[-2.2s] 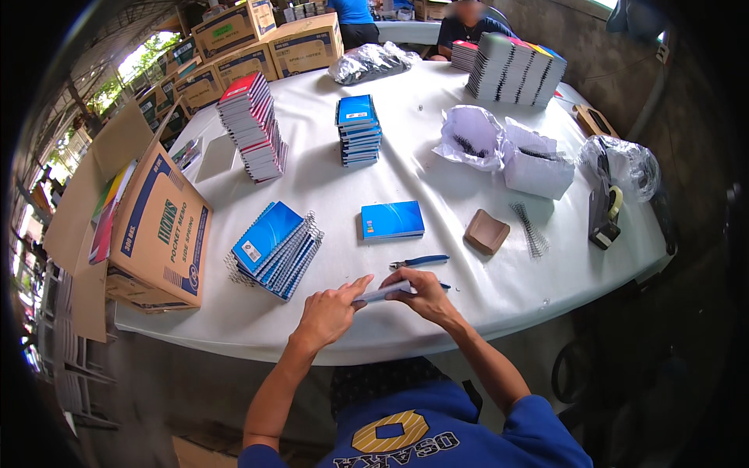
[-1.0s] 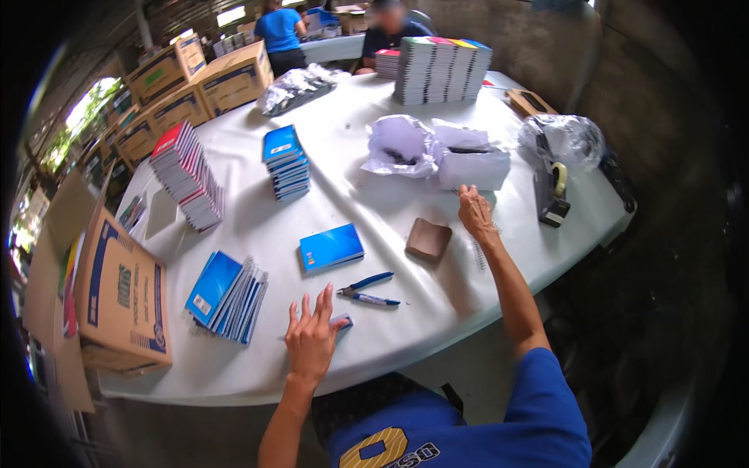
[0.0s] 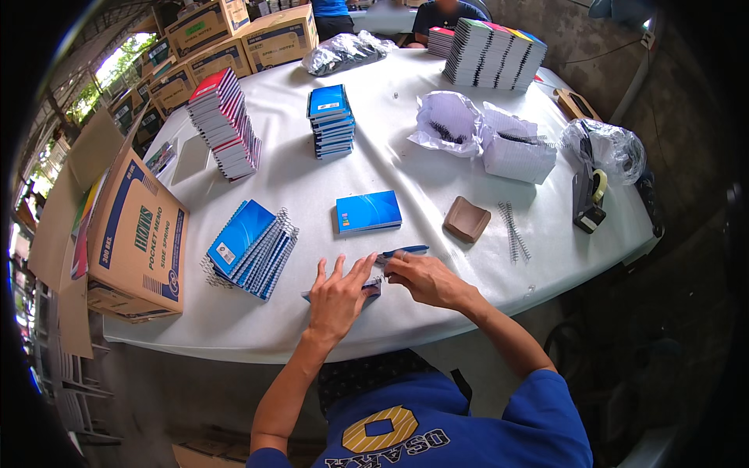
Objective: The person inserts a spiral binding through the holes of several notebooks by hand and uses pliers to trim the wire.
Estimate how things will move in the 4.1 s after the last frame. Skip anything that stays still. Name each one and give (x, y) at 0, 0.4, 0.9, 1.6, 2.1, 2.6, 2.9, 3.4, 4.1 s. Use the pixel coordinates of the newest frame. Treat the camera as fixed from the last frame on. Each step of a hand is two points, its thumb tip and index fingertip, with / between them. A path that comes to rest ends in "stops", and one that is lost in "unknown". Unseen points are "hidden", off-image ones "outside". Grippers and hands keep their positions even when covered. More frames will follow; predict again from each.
blue pocket notebook: (353, 290) (345, 298) (357, 303) (351, 298) (348, 293) (348, 295) (351, 294) (321, 263) (331, 266)
blue-handled pliers: (396, 254) (396, 254) (396, 254) (396, 254) (396, 254) (396, 254) (396, 254) (396, 254) (359, 301)
brown rubber pad: (467, 219) (467, 219) (385, 282) (370, 275) (363, 270) (347, 278) (344, 274) (467, 209) (467, 216)
black spiral wire coil: (407, 276) (398, 288) (407, 293) (392, 294) (370, 284) (355, 293) (351, 290) (319, 258) (342, 266)
left hand: (372, 290)/(373, 255) (374, 302)/(381, 277) (366, 308)/(360, 258) (358, 304)/(346, 252) (344, 297)/(312, 244) (342, 298)/(315, 251) (340, 299)/(316, 253) (326, 282)/(313, 251) (344, 289)/(327, 264)
right hand: (388, 287)/(388, 271) (410, 274)/(409, 258) (397, 281)/(384, 277) (388, 281)/(371, 274) (384, 266)/(363, 269) (364, 276)/(353, 272) (356, 278)/(349, 274) (430, 243)/(434, 220) (367, 315)/(354, 294)

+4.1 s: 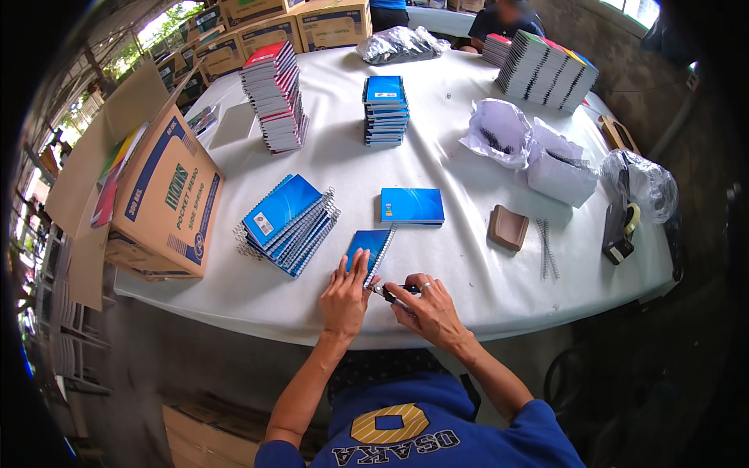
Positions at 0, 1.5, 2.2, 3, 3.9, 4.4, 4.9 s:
blue pocket notebook: (367, 254) (285, 209) (276, 209) stops
blue pocket notebook: (412, 204) (411, 204) (377, 279) (394, 283) (390, 280) (391, 281) (386, 295)
blue-handled pliers: (398, 292) (428, 255) stops
black spiral wire coil: (380, 255) (298, 220) (291, 220) stops
black spiral wire coil: (548, 249) (548, 249) (548, 249) (544, 245) (448, 274) (457, 276) (448, 315)
left hand: (376, 279)/(364, 251) (287, 190)/(277, 157) (367, 281)/(329, 237) (403, 280)/(400, 244) (401, 280)/(405, 245) (403, 284)/(411, 249) (410, 312)/(426, 287)
right hand: (397, 308)/(389, 285) (421, 203)/(443, 197) (391, 280)/(401, 268) (537, 225)/(543, 221) (418, 276)/(417, 268) (422, 280)/(422, 272) (501, 248)/(499, 217)

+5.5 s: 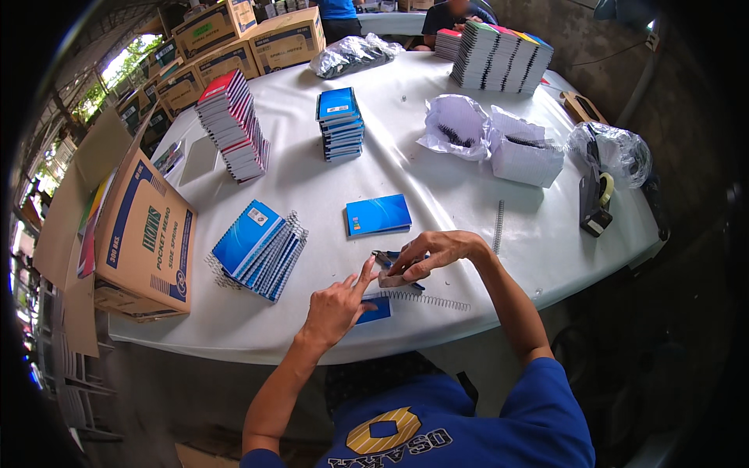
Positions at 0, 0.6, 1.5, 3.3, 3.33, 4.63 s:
blue pocket notebook: (365, 309) (359, 305) (352, 293) (362, 278) (363, 279) (340, 266)
blue-handled pliers: (394, 261) (394, 261) (394, 261) (394, 261) (394, 261) (369, 310)
brown rubber pad: (400, 276) (397, 293) (379, 270) (373, 248) (384, 245) (502, 224)
black spiral wire coil: (426, 300) (426, 305) (393, 280) (359, 268) (360, 268) (351, 266)
left hand: (373, 312)/(371, 258) (368, 314)/(364, 268) (360, 303)/(351, 241) (345, 277)/(325, 239) (341, 276)/(327, 239) (346, 292)/(333, 262)
right hand: (410, 279)/(393, 274) (408, 295)/(387, 289) (390, 279)/(367, 271) (385, 252)/(373, 242) (392, 251)/(379, 239) (370, 305)/(366, 301)

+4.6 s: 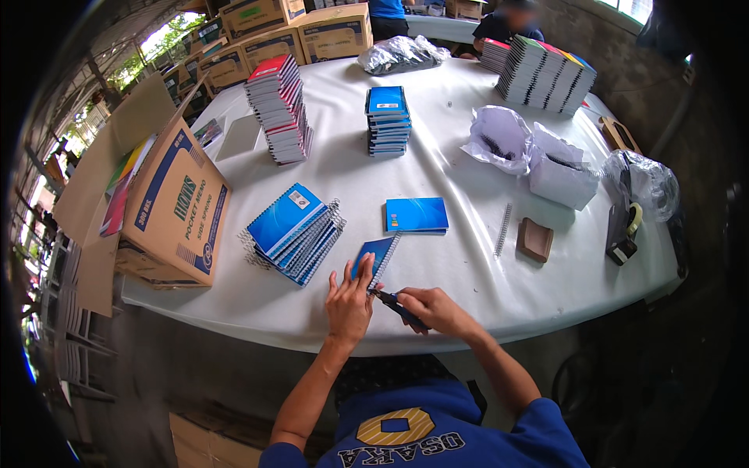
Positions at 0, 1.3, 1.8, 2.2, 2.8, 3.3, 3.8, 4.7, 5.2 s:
blue pocket notebook: (374, 260) (285, 218) stops
blue pocket notebook: (417, 213) (408, 231) (398, 293) (392, 296) (388, 294) (384, 295) (390, 299) (386, 284) (384, 281)
blue-handled pliers: (399, 307) (431, 273) stops
brown rubber pad: (535, 240) (535, 240) (535, 240) (535, 240) (535, 240) (535, 240) (536, 239) (415, 262) (412, 253)
black spiral wire coil: (386, 261) (303, 225) stops
black spiral wire coil: (503, 230) (503, 230) (503, 230) (506, 235) (454, 275) (452, 281) (458, 301) (433, 278) (412, 261)
left hand: (377, 286)/(369, 254) (376, 272)/(328, 226) (410, 301)/(390, 251) (416, 294)/(415, 261) (416, 294)/(411, 262) (419, 299)/(420, 263) (419, 312)/(432, 278) (390, 293)/(386, 247) (383, 286)/(374, 230)
right hand: (400, 301)/(396, 297) (421, 238)/(427, 220) (397, 301)/(402, 288) (508, 210)/(512, 210) (432, 286)/(427, 277) (431, 284)/(428, 280) (533, 263)/(530, 228) (425, 266)/(413, 260) (431, 253)/(404, 253)

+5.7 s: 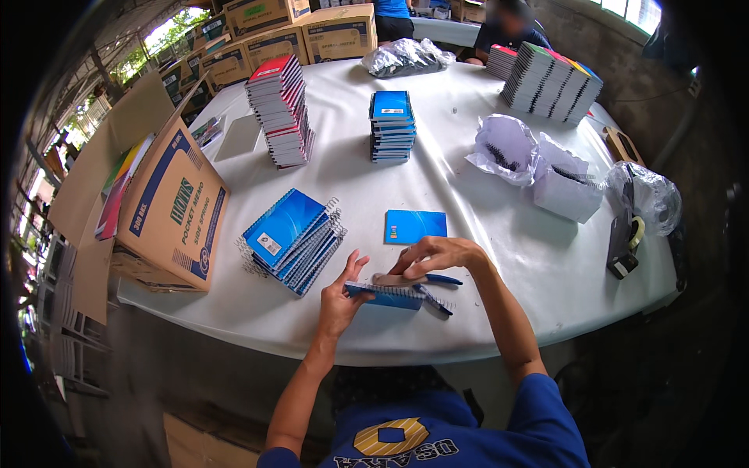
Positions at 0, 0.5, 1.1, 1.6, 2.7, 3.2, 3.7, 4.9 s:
blue pocket notebook: (385, 296) (387, 298) (374, 272) (378, 269) (299, 183) (289, 220) (281, 226) (277, 224)
blue pocket notebook: (415, 227) (415, 227) (415, 227) (415, 227) (415, 227) (415, 227) (415, 227) (385, 301)
blue-handled pliers: (433, 289) (433, 289) (419, 287) (401, 313) (440, 286) stops
brown rubber pad: (398, 278) (391, 277) (500, 254) stops
black spiral wire coil: (404, 292) (395, 293) (381, 275) (382, 268) (268, 172) (305, 231) (297, 237) (295, 235)
left hand: (380, 297)/(353, 249) (378, 300)/(360, 257) (377, 294)/(370, 265) (376, 298)/(371, 263) (252, 194)/(269, 154) (277, 218)/(284, 200) (272, 213)/(271, 196) (370, 311)/(368, 271)
right hand: (406, 276)/(395, 275) (394, 276)/(388, 274) (422, 305)/(424, 272) (398, 327)/(391, 302) (324, 201)/(325, 171) (334, 237)/(331, 226) (315, 240)/(313, 235) (391, 310)/(399, 297)

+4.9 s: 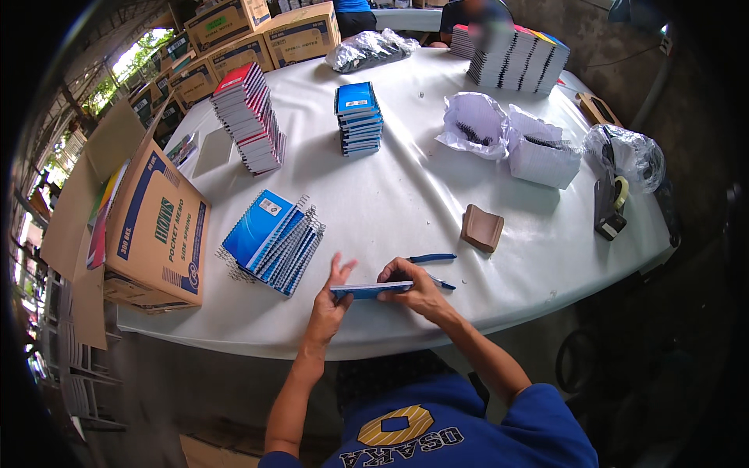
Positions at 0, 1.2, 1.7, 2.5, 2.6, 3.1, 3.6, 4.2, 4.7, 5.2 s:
blue pocket notebook: (371, 289) (384, 284) (389, 281) (388, 287) (387, 289) (384, 292) (386, 291) (395, 290) (390, 286) (386, 287)
bunch of black spiral coils: hidden (530, 149) (537, 150) (536, 155) (540, 155) (558, 133) (576, 115) (518, 197) stops
black spiral wire coil: hidden hidden hidden hidden hidden hidden hidden hidden (541, 190) (488, 208)
left hand: (358, 301)/(351, 261) (373, 294)/(370, 254) (372, 295)/(370, 253) (361, 295)/(370, 261) (364, 296)/(371, 262) (373, 300)/(367, 262) (367, 300)/(371, 265) (380, 306)/(383, 270) (384, 293)/(385, 261) (387, 287)/(384, 252)
right hand: (378, 297)/(384, 283) (543, 153)/(532, 137) (547, 166)/(534, 142) (543, 180)/(538, 155) (543, 177)/(538, 152) (550, 154)/(545, 127) (559, 134)/(560, 114) (496, 212)/(505, 195) (509, 191)/(509, 189) (477, 208)/(473, 198)

